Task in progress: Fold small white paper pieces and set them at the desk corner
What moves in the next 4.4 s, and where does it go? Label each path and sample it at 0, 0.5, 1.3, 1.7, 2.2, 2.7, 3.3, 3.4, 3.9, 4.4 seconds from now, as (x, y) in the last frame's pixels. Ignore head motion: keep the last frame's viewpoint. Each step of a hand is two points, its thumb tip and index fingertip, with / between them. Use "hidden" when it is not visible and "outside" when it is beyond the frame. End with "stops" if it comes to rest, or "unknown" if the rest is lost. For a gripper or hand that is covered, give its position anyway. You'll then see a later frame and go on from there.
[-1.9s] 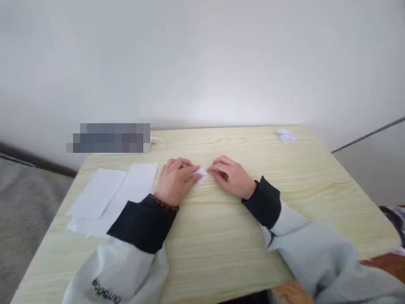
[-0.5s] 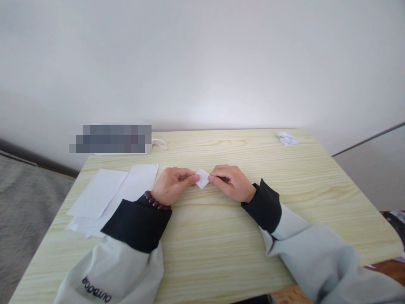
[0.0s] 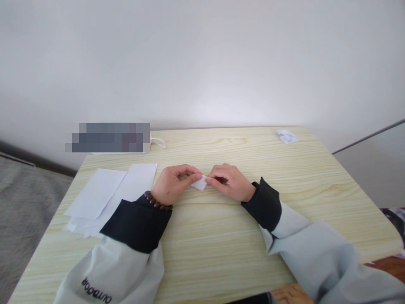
small folded white paper: (201, 182) (201, 179) (203, 171) stops
right hand: (205, 181)/(210, 186) (206, 184)/(210, 186) (208, 175)/(211, 178) (209, 172)/(210, 173) (208, 176)/(206, 176) (210, 172)/(209, 171) stops

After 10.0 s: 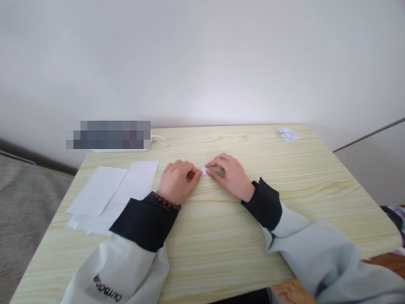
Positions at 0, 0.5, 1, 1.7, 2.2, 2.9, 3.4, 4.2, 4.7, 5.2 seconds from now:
left hand: (200, 172)/(197, 178) (200, 172)/(197, 178) (201, 171)/(200, 166) (202, 172)/(201, 170) (202, 172)/(200, 172) (202, 173)/(201, 164) (202, 168)/(202, 167) (203, 170)/(201, 172) stops

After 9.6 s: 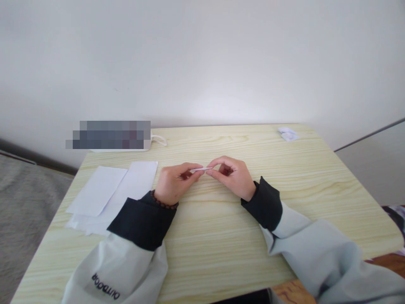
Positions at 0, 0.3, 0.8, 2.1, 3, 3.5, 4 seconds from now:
left hand: (203, 172)/(201, 169) (205, 173)/(202, 174) (203, 170)/(204, 169) (203, 169)/(198, 160) (201, 170)/(203, 159) stops

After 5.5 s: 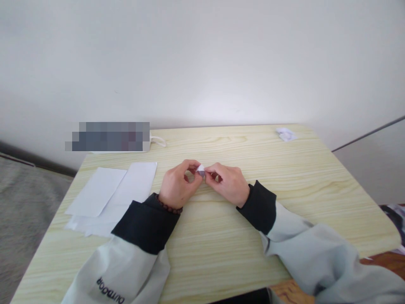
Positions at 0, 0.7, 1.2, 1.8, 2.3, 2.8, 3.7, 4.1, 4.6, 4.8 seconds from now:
left hand: (199, 173)/(200, 166) (203, 168)/(201, 162) (205, 172)/(198, 164) (206, 172)/(203, 169) (207, 172)/(201, 171) (209, 174)/(202, 170) (207, 172)/(204, 172) (206, 172)/(202, 174) stops

